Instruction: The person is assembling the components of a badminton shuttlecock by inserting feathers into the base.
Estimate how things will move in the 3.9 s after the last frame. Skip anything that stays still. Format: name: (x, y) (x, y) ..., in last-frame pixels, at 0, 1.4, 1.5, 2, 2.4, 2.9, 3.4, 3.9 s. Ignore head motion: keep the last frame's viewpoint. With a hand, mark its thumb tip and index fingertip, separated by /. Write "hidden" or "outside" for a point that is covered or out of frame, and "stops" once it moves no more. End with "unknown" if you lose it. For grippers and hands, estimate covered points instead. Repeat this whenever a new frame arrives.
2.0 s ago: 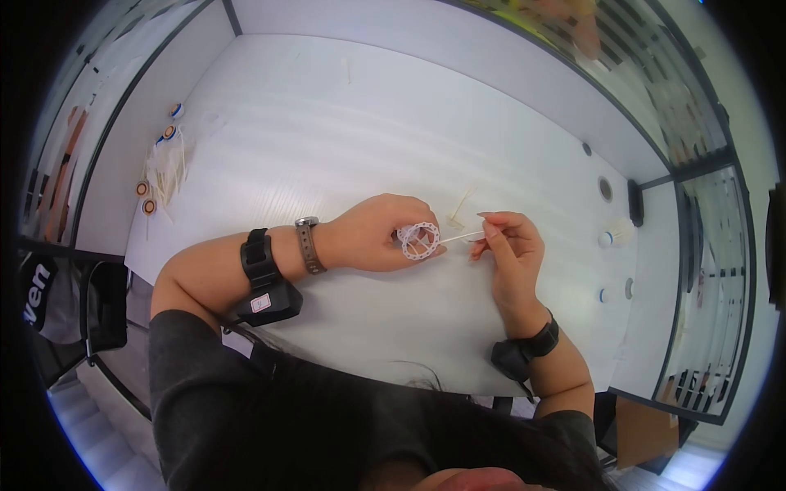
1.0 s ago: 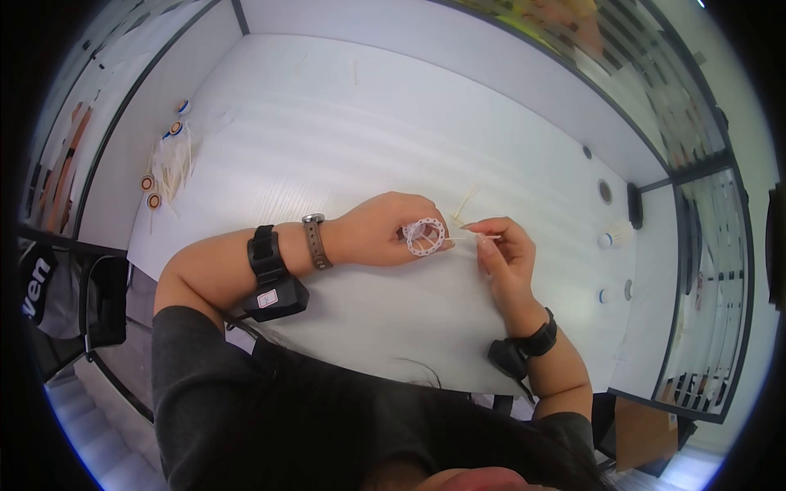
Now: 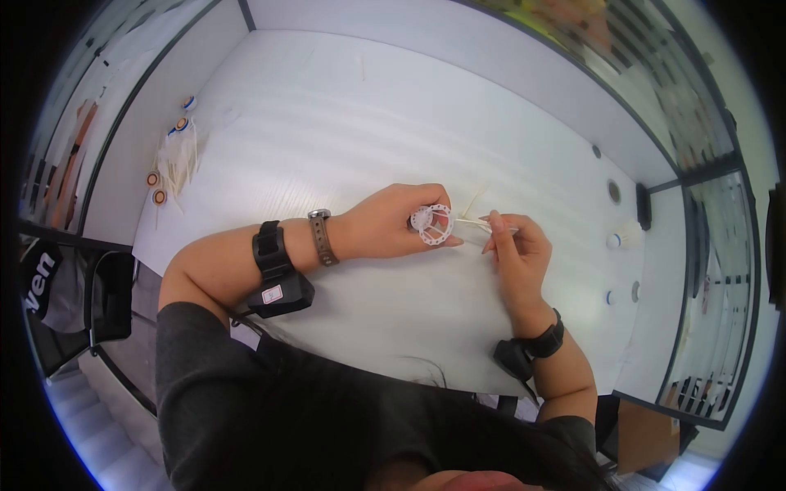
shuttlecock base with white plastic frame: (430, 223) (428, 238) (428, 240) (428, 238) (428, 244) (426, 254) (427, 255) (428, 225)
white feather: (486, 225) (480, 236) (479, 237) (481, 237) (479, 243) (477, 245) (476, 244) (480, 217)
left hand: (449, 244)/(443, 221) (440, 250)/(434, 241) (438, 253)/(434, 243) (440, 253)/(436, 243) (439, 256)/(435, 248) (434, 262)/(437, 255) (437, 263)/(439, 255) (450, 238)/(443, 227)
right hand: (490, 220)/(488, 222) (482, 224)/(480, 228) (482, 225)/(480, 230) (474, 234)/(472, 237) (468, 235)/(466, 253) (464, 240)/(463, 258) (466, 238)/(463, 258) (668, 308)/(551, 287)

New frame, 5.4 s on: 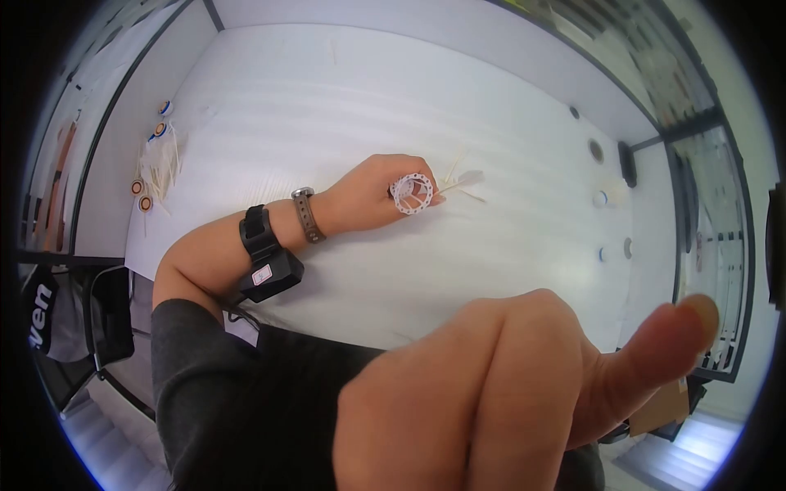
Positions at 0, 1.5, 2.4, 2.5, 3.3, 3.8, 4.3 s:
white feather: (463, 182) (476, 197) (473, 208) (473, 208) (474, 198) stops
left hand: (434, 204)/(427, 194) (435, 226)/(448, 168) (427, 218)/(445, 177) (423, 216)/(446, 175) (427, 223)/(424, 197) stops
right hand: (647, 458)/outside (474, 195)/(469, 183) (463, 209)/(463, 194) (465, 206)/(464, 193) (471, 195)/(460, 195) stops

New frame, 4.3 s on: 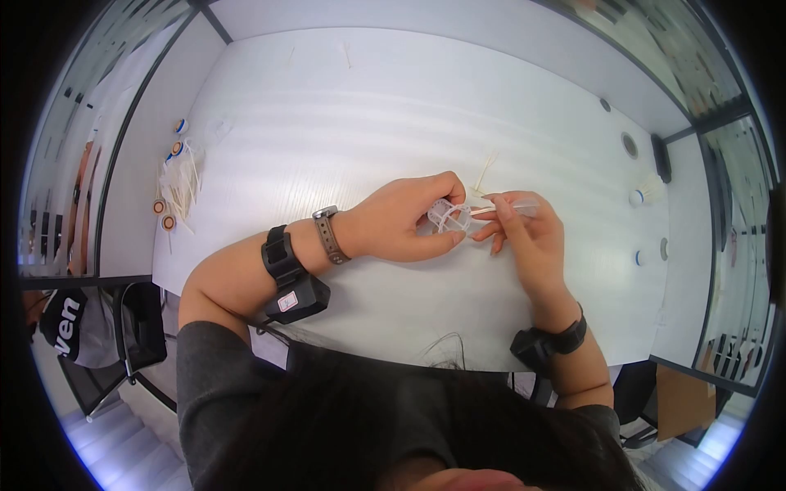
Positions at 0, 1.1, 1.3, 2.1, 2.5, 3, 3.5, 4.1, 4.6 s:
shuttlecock base with white plastic frame: (446, 217) (445, 214) (443, 215) (441, 213) (444, 207) (453, 215) (464, 215) (457, 217) (447, 226)
white feather: (504, 209) (498, 219) (499, 220) (492, 233) (497, 225) (509, 213) (515, 212) (502, 226) (495, 233)
left hand: (453, 238)/(450, 212) (455, 234)/(452, 210) (448, 233)/(450, 212) (453, 232)/(451, 211) (459, 234)/(461, 196) (462, 245)/(473, 195) (466, 238)/(487, 196) (461, 235)/(476, 205) (460, 258)/(469, 213)
right hand: (503, 203)/(491, 200) (495, 222)/(487, 195) (495, 217)/(484, 195) (487, 229)/(479, 213) (491, 224)/(488, 210) (507, 214)/(498, 197) (507, 212)/(498, 195) (495, 223)/(495, 212) (484, 230)/(488, 224)

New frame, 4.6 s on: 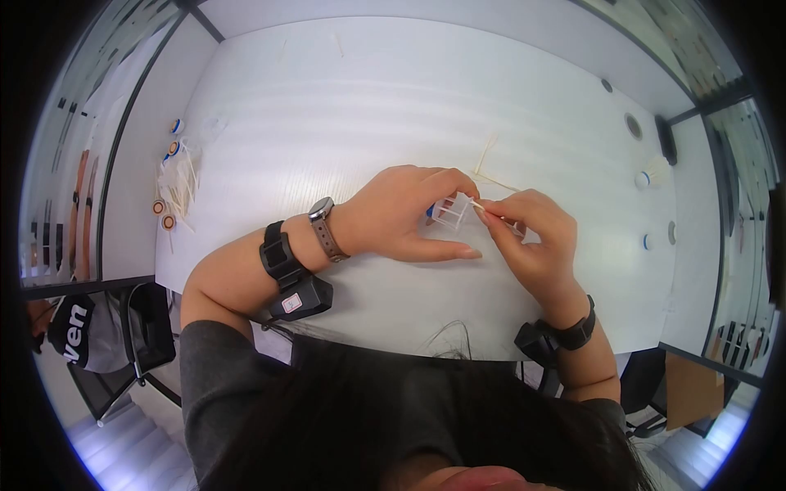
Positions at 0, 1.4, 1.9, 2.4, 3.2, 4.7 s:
white feather: (497, 217) (506, 218) (509, 224) (505, 226) (518, 229) (503, 214)
left hand: (462, 244)/(470, 197) (458, 223)/(479, 188) (467, 224)/(485, 180) (464, 228)/(483, 186) (469, 233)/(495, 202) (464, 220)/(468, 179)
right hand: (486, 214)/(489, 208) (491, 213)/(491, 204) (493, 215)/(496, 205) (492, 219)/(490, 208) (498, 223)/(506, 173) (492, 205)/(493, 165)

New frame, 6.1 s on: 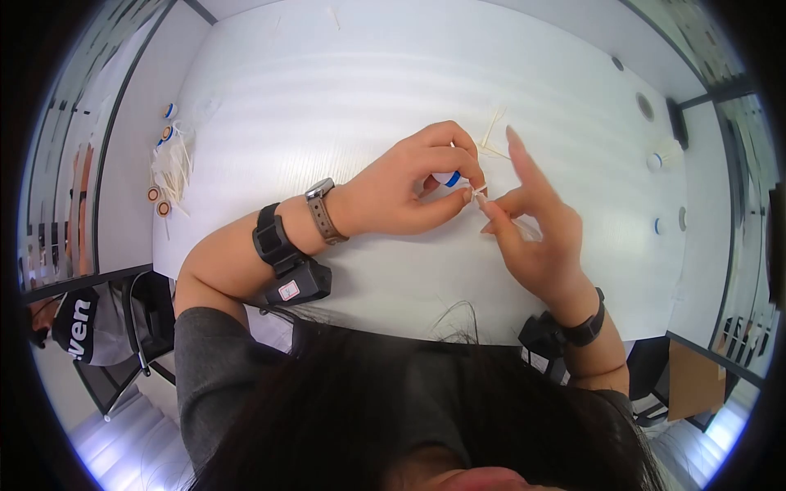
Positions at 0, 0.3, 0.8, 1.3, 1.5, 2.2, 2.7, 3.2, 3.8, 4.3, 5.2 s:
shuttlecock base with white plastic frame: (454, 180) (455, 183) (456, 176) (456, 160) (456, 160) (459, 156) (466, 160) (462, 171) (453, 184) (454, 179) (450, 178)
white feather: (504, 212) (506, 216) (501, 201) (505, 180) (507, 175) (509, 168) (513, 170) (508, 184) (491, 203) (494, 196) (487, 203)
left hand: (461, 196)/(473, 190) (462, 203)/(472, 195) (467, 196)/(477, 188) (462, 177)/(476, 157) (467, 180)/(477, 147) (466, 172)/(483, 143) (461, 160)/(484, 144) (459, 125)/(484, 150) (457, 122)/(468, 177) (454, 117)/(471, 172) (456, 122)/(458, 175)
right hand: (490, 201)/(503, 135) (497, 210)/(502, 144) (496, 195)/(526, 119) (526, 183)/(537, 128) (530, 176)/(538, 128) (530, 179)/(538, 140) (529, 182)/(529, 148) (520, 191)/(519, 161) (503, 215)/(488, 187) (503, 204)/(490, 178) (494, 208)/(485, 162)

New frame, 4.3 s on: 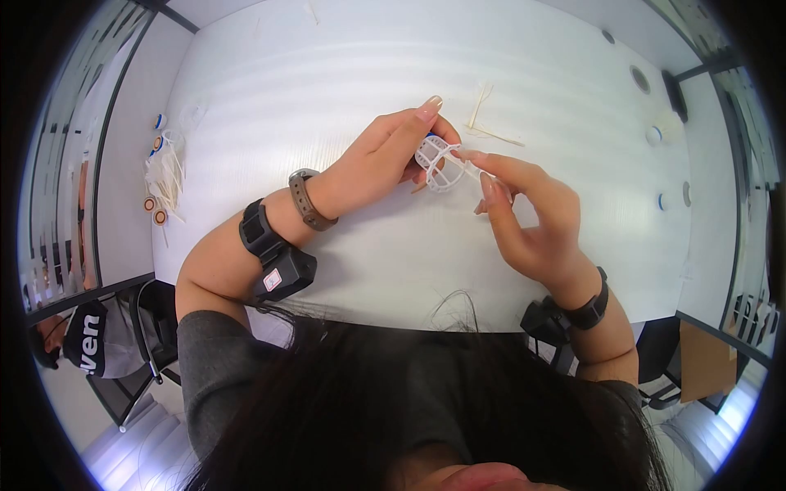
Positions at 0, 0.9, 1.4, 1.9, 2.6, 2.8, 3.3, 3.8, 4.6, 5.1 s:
shuttlecock base with white plastic frame: (437, 162) (433, 161) (433, 156) (442, 163) (435, 173) (437, 174) (438, 176) (451, 172) (455, 194) (454, 202)
white feather: (479, 176) (471, 184) (477, 169) (487, 175) (483, 189) (487, 189) (484, 191) (484, 182) (484, 197) (484, 202)
left hand: (431, 97)/(455, 153) (433, 102)/(442, 158) (430, 99)/(442, 146) (437, 110)/(446, 151) (439, 121)/(442, 161) (440, 125)/(441, 163) (438, 127)/(434, 164) (448, 128)/(458, 138) (455, 158)/(469, 160) (455, 169)/(469, 169)
right hand: (490, 184)/(472, 157) (481, 189)/(464, 140) (485, 176)/(487, 117) (477, 175)/(474, 171) (469, 188)/(459, 183) (473, 186)/(462, 180) (466, 185)/(460, 179) (471, 183)/(470, 167) (476, 196)/(462, 190) (472, 202)/(463, 195)

